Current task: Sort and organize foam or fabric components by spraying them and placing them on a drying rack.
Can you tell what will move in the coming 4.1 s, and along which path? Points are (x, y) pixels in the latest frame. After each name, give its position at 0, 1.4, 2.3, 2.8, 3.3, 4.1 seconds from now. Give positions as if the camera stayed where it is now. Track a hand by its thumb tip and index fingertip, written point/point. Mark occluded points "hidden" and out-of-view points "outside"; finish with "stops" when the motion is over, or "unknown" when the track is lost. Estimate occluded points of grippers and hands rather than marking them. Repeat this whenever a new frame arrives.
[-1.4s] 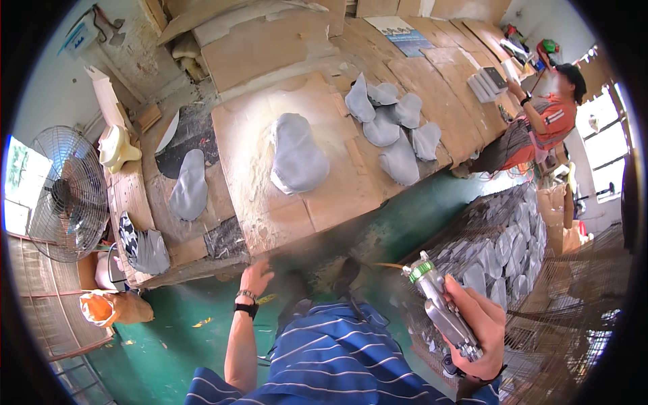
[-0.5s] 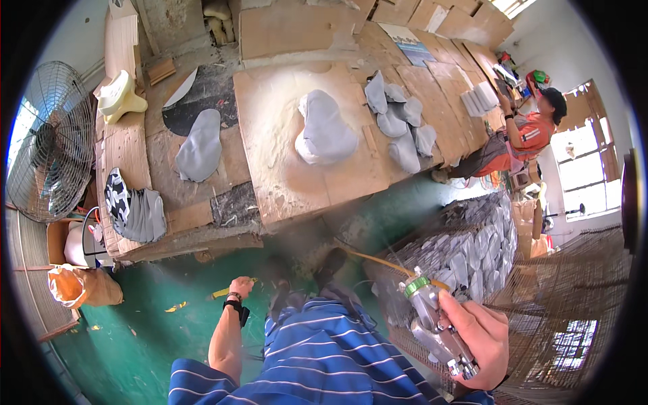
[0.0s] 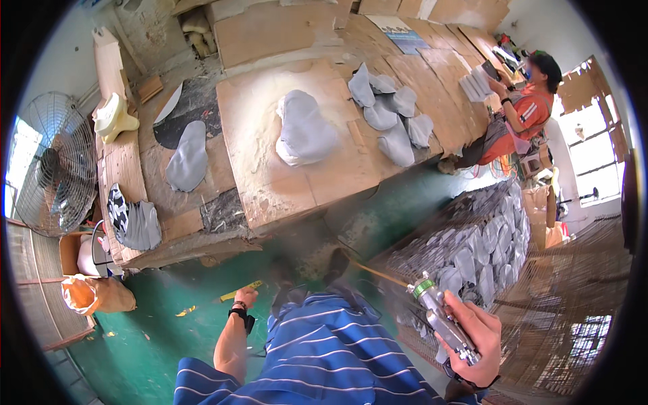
metal spray gun with green collar: (443, 319) (487, 229) (482, 243) (496, 256) (496, 258) (487, 278)
left hand: (257, 293)/(255, 291) (263, 293)/(265, 291) (270, 285)/(268, 284) (268, 234)/(264, 229) (284, 154)/(282, 139) (286, 140)/(282, 134)
right hand: (440, 335)/(448, 295) (488, 251)/(489, 202) (481, 265)/(481, 219) (490, 272)/(491, 238) (493, 274)/(495, 241) (489, 305)/(491, 258)

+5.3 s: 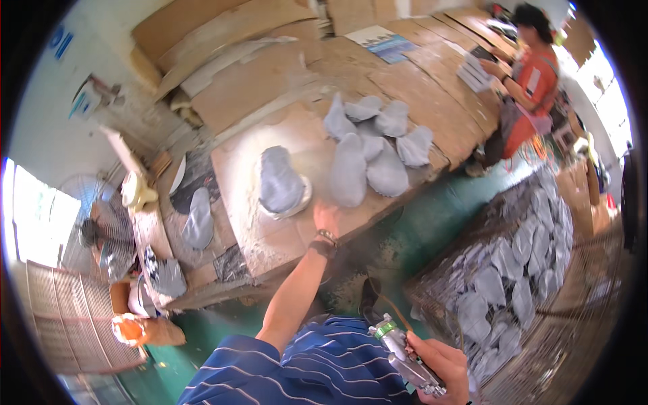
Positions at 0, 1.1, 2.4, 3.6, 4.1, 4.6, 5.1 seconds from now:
metal spray gun with green collar: (407, 356) (266, 365) outside (415, 326) (385, 300) (336, 298) (355, 323)
left hand: (319, 207)/(311, 197) (268, 328)/(271, 324) (254, 301)/(255, 296) (243, 244)/(250, 215) (251, 244)/(243, 216) (250, 290)/(252, 279) (257, 291)/(256, 279)
right hand: (409, 379)/(405, 341) (270, 374)/(260, 339) outside/(305, 388) (416, 338)/(414, 300) (388, 315)/(382, 269) (341, 318)/(332, 270) (358, 344)/(346, 300)

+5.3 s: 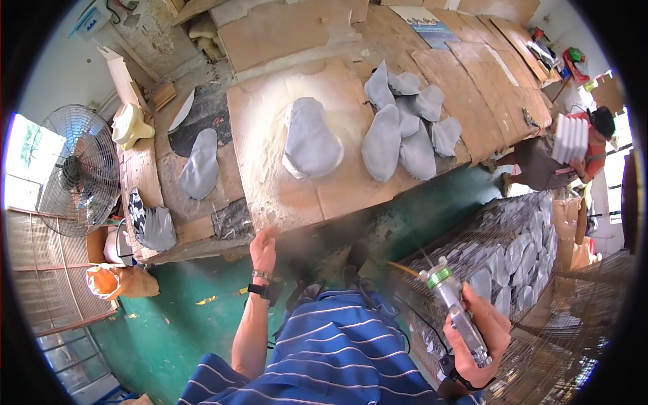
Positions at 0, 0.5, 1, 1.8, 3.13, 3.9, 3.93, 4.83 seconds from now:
metal spray gun with green collar: (458, 313) (457, 324) (439, 338) (409, 310) (295, 209) (224, 171) stops
gray fabric saddle cover: (311, 137) (311, 137) (313, 135) (285, 190) (149, 287) (146, 283) (147, 284) (535, 347)
left hand: (270, 240)/(273, 229) (289, 164)/(289, 150) (293, 152)/(290, 146) (266, 212)/(262, 203) (186, 301)/(178, 296) (197, 286)/(189, 277) (200, 282)/(192, 272) (379, 254)/(376, 236)
right hand: (445, 330)/(459, 290) (461, 336)/(474, 297) (447, 348)/(459, 312) (406, 328)/(416, 301) (283, 239)/(301, 247) (264, 276)/(268, 274) (268, 273)/(271, 273) (486, 317)/(478, 316)

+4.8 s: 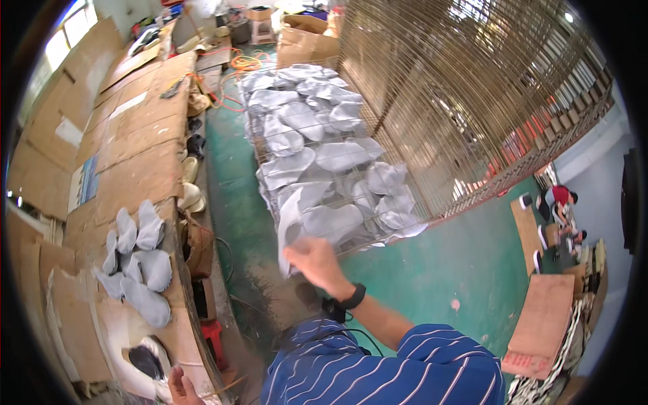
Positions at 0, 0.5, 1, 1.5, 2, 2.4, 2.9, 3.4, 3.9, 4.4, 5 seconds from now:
gray fabric saddle cover: (147, 303) (147, 303) (147, 303) (147, 303) (147, 303) (147, 303) (147, 303) (145, 303) (123, 308) (119, 296) (123, 303)
gray fabric saddle cover: (291, 229) (404, 173) (401, 209) (392, 195) stops
gray fabric saddle cover: (150, 226) (150, 226) (150, 226) (150, 226) (150, 226) (150, 226) (150, 217) (155, 207) (165, 207) (198, 163) (350, 133)
gray fabric saddle cover: (154, 268) (154, 268) (154, 268) (154, 268) (154, 268) (154, 268) (154, 268) (151, 273) (130, 273) (136, 267) (137, 270)
left hand: (184, 377)/(178, 370) (211, 317)/(205, 311) (221, 319)/(214, 311) (190, 339)/(184, 334) (190, 327)/(190, 326) (182, 305)/(193, 304) (176, 297)/(182, 306) (157, 300)/(161, 309) (125, 296)/(127, 307) (132, 303)/(125, 302) (146, 251)/(137, 246)
right hand: (287, 250)/(290, 255) (419, 177)/(418, 184) (393, 233)/(392, 236) (245, 264)/(247, 265) (187, 270)/(193, 271) (169, 237)/(175, 242) (165, 217)/(167, 217) (167, 203)/(171, 206) (180, 203)/(182, 205) (210, 169)/(212, 174) (357, 148)/(359, 154)

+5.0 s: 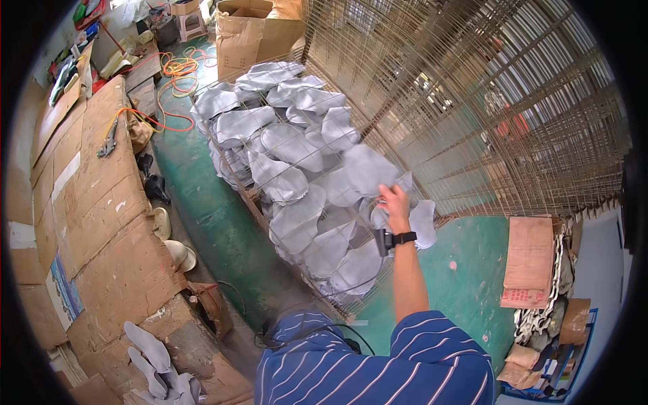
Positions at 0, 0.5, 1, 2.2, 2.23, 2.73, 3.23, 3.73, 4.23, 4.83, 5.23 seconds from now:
gray fabric saddle cover: outside outside outside outside (164, 400) (171, 278) (211, 242) (214, 248) (206, 252) (184, 307) (171, 328)
gray fabric saddle cover: (371, 170) (347, 185) stops
gray fabric saddle cover: (197, 390) (199, 391) (197, 396) (164, 380) (164, 374) (217, 268) (261, 252) (275, 249) hidden hidden hidden
left hand: (186, 362)/(174, 361) outside outside (173, 401)/outside (171, 395)/(164, 403) (191, 301)/(176, 296) (225, 261)/(206, 253) (226, 269)/(214, 258) (217, 263)/(221, 251) (182, 323)/(192, 303) (169, 353)/(177, 329)
right hand: (380, 187)/(380, 189) (294, 228)/(293, 225) (183, 364)/(185, 361) (199, 378)/(210, 377) (200, 377)/(206, 373) (190, 310)/(176, 288) (226, 268)/(220, 248) (232, 273)/(227, 262) (239, 253)/(229, 243) (190, 275)/(192, 271) (181, 317)/(178, 301)

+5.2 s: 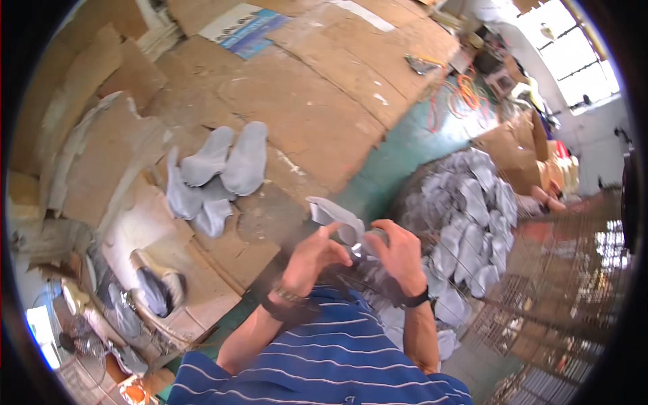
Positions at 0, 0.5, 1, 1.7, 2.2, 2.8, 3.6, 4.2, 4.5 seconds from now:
gray fabric saddle cover: (337, 219) (340, 207) (400, 234) (394, 246) (408, 263) (500, 292) (474, 296) (475, 304) (477, 259)
left hand: (319, 229)/(343, 227) (334, 227)/(352, 228) (242, 208)/(253, 213) (225, 197)/(214, 174) (254, 198)/(250, 179) (250, 186)/(238, 169) (281, 226)/(266, 208) (282, 222)/(272, 206) (400, 223)/(389, 206)
right hand: (368, 236)/(378, 227) (361, 235)/(363, 228) (418, 256)/(419, 250) (401, 274)/(402, 270) (413, 294)/(417, 288) (498, 305)/(496, 303) (447, 301)/(463, 302) (464, 308)/(475, 304) (470, 284)/(485, 269)

